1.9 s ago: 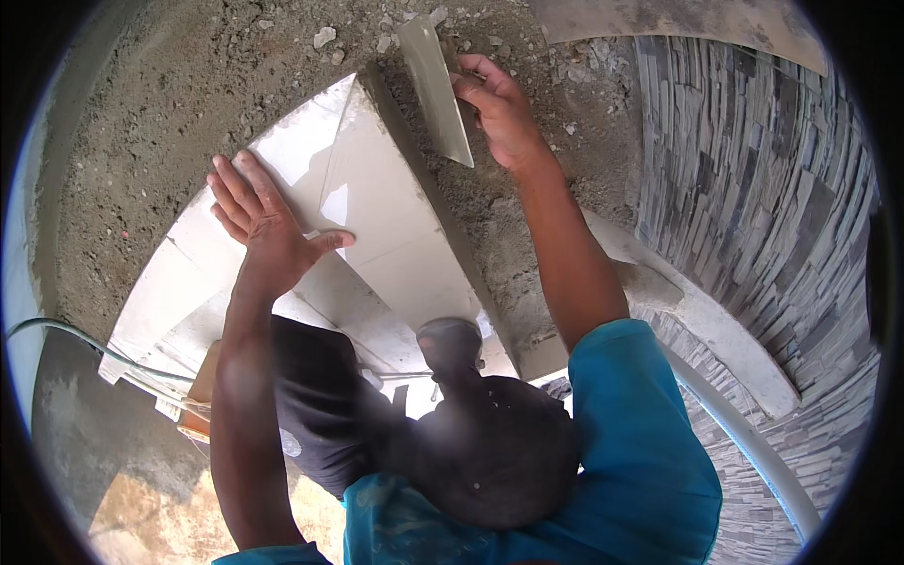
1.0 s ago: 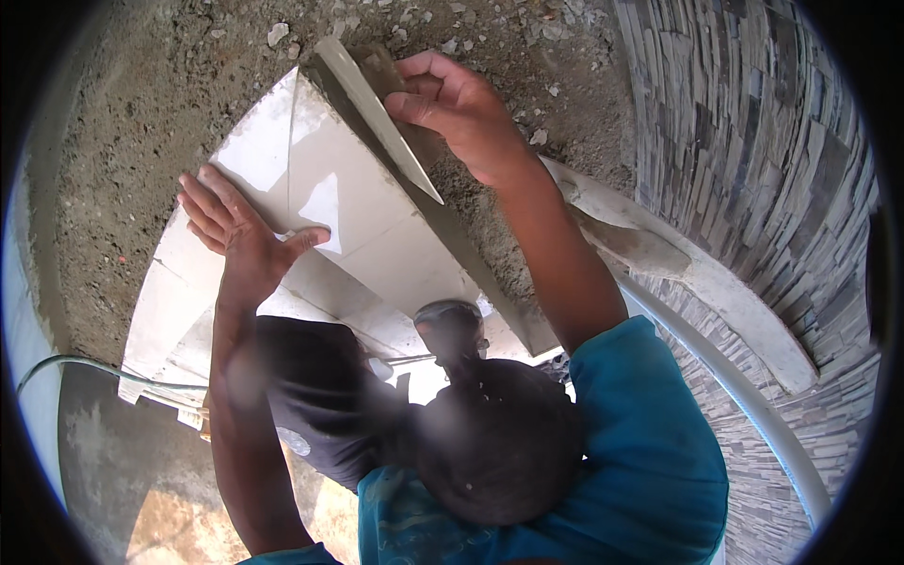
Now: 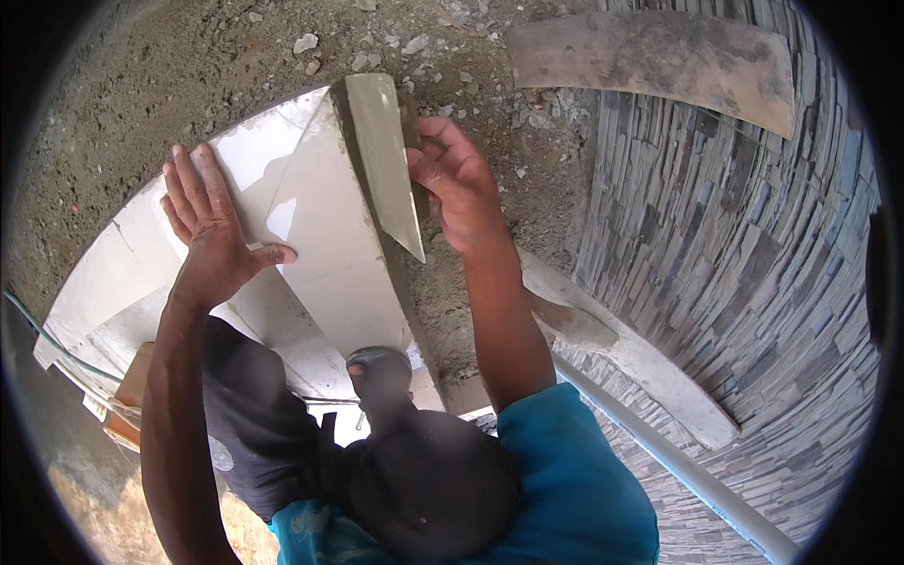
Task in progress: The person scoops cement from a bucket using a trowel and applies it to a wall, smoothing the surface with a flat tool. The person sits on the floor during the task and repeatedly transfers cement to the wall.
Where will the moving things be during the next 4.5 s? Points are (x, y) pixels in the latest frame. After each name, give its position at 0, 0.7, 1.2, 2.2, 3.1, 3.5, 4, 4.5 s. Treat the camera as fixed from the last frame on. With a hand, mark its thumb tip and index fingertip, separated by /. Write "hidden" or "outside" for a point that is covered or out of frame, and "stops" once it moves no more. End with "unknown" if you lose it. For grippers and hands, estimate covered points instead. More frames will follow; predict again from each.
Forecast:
rectangular steel plastering float: (386, 162) (402, 178) (600, 293) hidden (168, 424) (176, 487) (79, 488) (50, 427)
left hand: (287, 251)/(200, 145) (299, 244)/(212, 140) (334, 228)/(259, 119) unknown
right hand: (402, 157)/(402, 131) (424, 179)/(420, 145) (628, 320)/(622, 245) unknown

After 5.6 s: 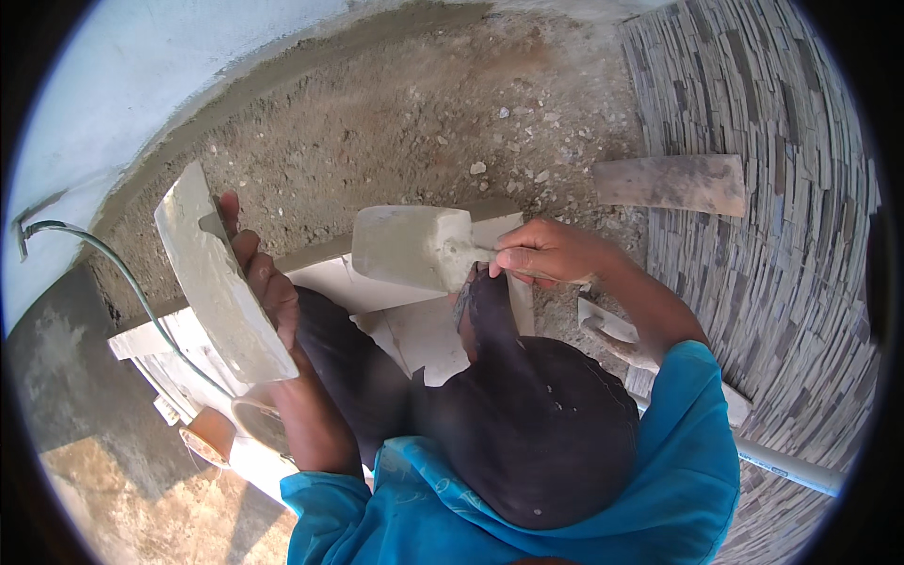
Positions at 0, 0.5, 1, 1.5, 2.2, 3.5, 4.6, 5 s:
rectangular steel plastering float: (216, 275) (255, 203) (209, 227) (316, 224) (273, 252) (262, 231) (283, 236) (287, 233)
wooden-handled mason's trowel: (431, 249) (514, 171) (451, 172) (438, 146) (555, 241) (501, 257) (506, 237) (509, 258)
left hand: (212, 258)/(236, 190) (213, 267)/(215, 207) (178, 319)/(169, 248) (298, 249)/(273, 169) (241, 269)/(257, 238) (228, 248)/(249, 221) (248, 253)/(266, 221) (252, 252)/(271, 220)
right hand: (501, 261)/(501, 279) (549, 233)/(557, 208) (519, 214)/(523, 198) (481, 189)/(478, 158) (573, 271)/(579, 260) (528, 289)/(540, 277) (526, 265)/(534, 252) (531, 286)/(536, 269)

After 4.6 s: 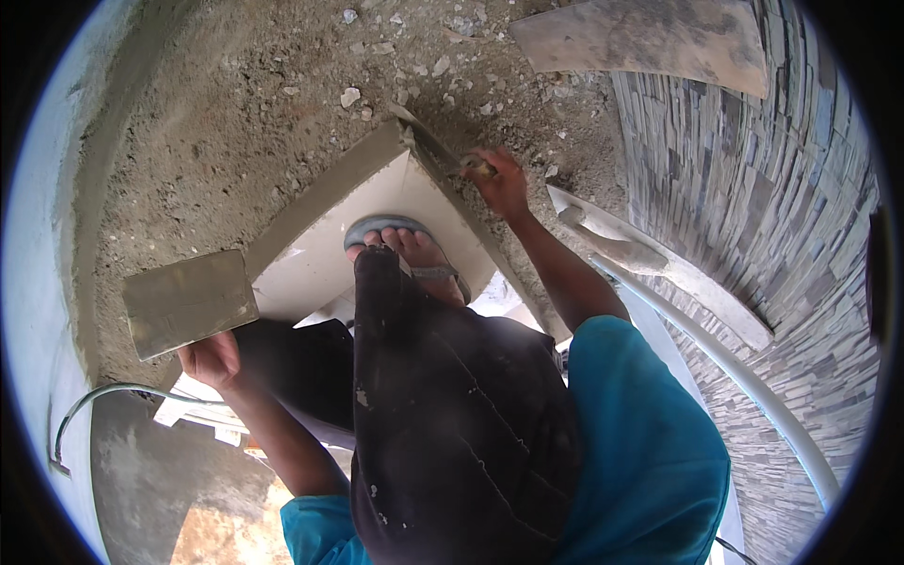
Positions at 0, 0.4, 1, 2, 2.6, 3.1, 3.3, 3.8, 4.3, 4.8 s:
rectangular steel plastering float: (191, 302) (192, 297) (269, 213) (204, 307) (213, 297) (210, 297) (208, 300) (205, 301) (196, 308) (171, 345)
wooden-handled mason's trowel: (434, 144) (445, 171) (451, 135) (443, 99) (413, 125) (393, 162) (374, 195) (388, 129) (343, 208) (347, 174)
left hand: (174, 344)/(169, 302) (176, 339)/(172, 298) (232, 241)/(248, 214) (190, 319)/(187, 286) (199, 308)/(194, 279) (197, 310)/(195, 277) (196, 312)/(194, 280) (189, 314)/(185, 281) (182, 321)/(174, 290) (159, 351)/(150, 321)
right hand: (467, 173)/(472, 153) (480, 199)/(478, 178) (472, 185)/(472, 144) (501, 77)/(490, 57) (474, 89)/(463, 70) (463, 115)/(448, 96) (441, 142)/(419, 118) (440, 93)/(433, 76) (392, 169)/(383, 150) (386, 139)/(374, 119)

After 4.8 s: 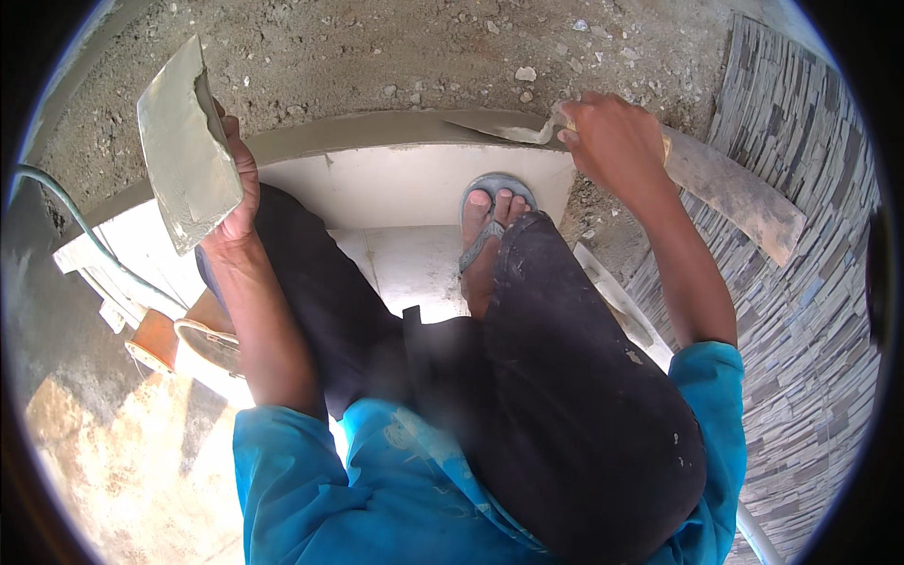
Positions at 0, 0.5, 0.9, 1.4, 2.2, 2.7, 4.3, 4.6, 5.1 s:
rectangular steel plastering float: (188, 147) (132, 187) (178, 230) (154, 237) (119, 191) (260, 167) (153, 238) (170, 213) (163, 206)
wooden-handled mason's trowel: (508, 131) (524, 39) (324, 53) (377, 17) (315, 72) outside (135, 84) (153, 75) (143, 79)
left hand: (166, 143)/(188, 96) (120, 252)/(106, 197) (202, 305)/(118, 252) (187, 278)/(112, 269) (174, 199)/(84, 217) (177, 218)/(201, 155) (134, 221)/(147, 150) (144, 203)/(166, 133) (138, 200)/(157, 128)
right hand: (571, 135)/(567, 114) (554, 175)/(544, 149) (402, 222)/(416, 142) (471, 201)/(482, 131) (437, 250)/(447, 171) (519, 121)/(569, 50) outside outside outside

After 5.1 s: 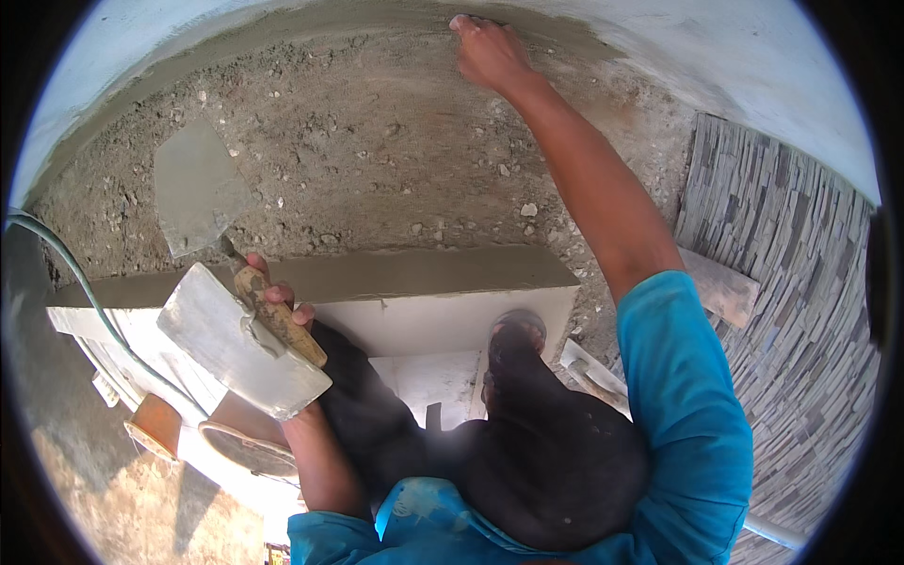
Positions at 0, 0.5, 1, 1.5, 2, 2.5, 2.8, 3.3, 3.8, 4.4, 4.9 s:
rectangular steel plastering float: (242, 343) (240, 344) (244, 337) (380, 330) (302, 375) (313, 461) (239, 420) (185, 349) (227, 477) (305, 480) (305, 488)
wooden-handled mason's trowel: (205, 202) (203, 204) (210, 197) (383, 141) (543, 179) (360, 285) (420, 241) (379, 309) (301, 338) (270, 424) (277, 422)
left hand: (208, 331)/(228, 264) (207, 327)/(226, 264) (206, 326)/(226, 264) (328, 319)/(380, 273) (282, 406)/(289, 363) (333, 470)/(260, 469) (235, 452)/(209, 406) (219, 399)/(205, 345) (228, 499)/(215, 484) (303, 487)/(292, 478) (307, 494)/(293, 487)
right hand: (465, 45)/(454, 21) (441, 24)/(464, 37) (443, 29)/(458, 53) (422, 261)/(386, 246) (562, 306)/(542, 281) (445, 437)/(425, 412) (488, 403)/(472, 373) (483, 421)/(488, 392) (407, 442)/(392, 414) (244, 435)/(244, 430) (242, 428)/(238, 420)

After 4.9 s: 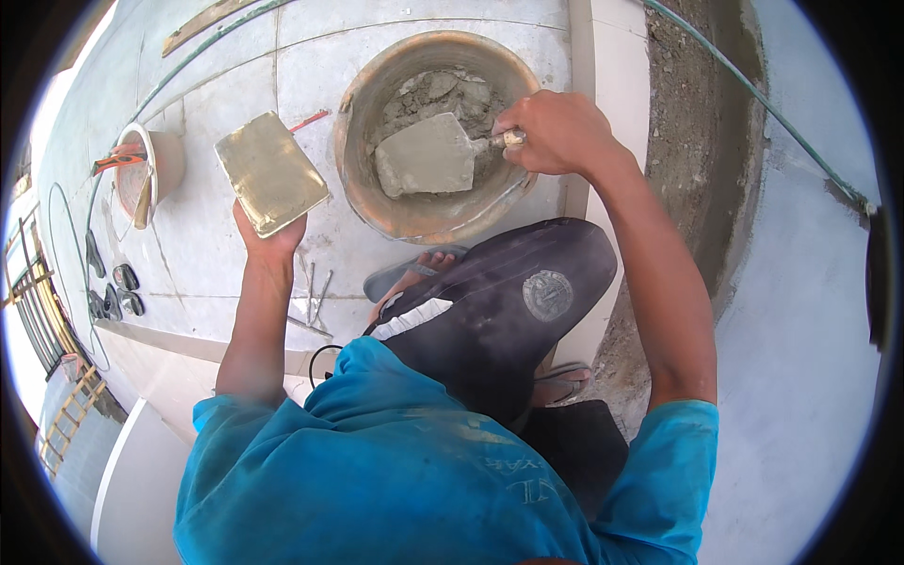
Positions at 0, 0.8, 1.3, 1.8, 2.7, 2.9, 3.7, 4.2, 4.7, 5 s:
rectangular steel plastering float: (271, 174) (321, 151) (331, 84) (801, 296) (599, 310) (585, 305) (576, 341) (574, 315) (589, 270) (593, 243)
wooden-handled mason's trowel: (434, 153) (411, 150) (502, 123) stops
left hand: (254, 176)/(267, 150) (302, 140)/(321, 108) (248, 112)/(314, 27) (767, 294)/(791, 262) (581, 271)/(598, 239) (622, 257)/(642, 226) (572, 164)/(589, 79) unknown
right hand: (521, 152)/(510, 135) (545, 147)/(537, 130) (557, 183)/(570, 90) (791, 341)/(812, 319) (610, 312)/(607, 293) (596, 300)/(591, 284) (586, 333)/(581, 330) (583, 303)/(574, 305) (600, 259)/(590, 262) (605, 233)/(597, 235)

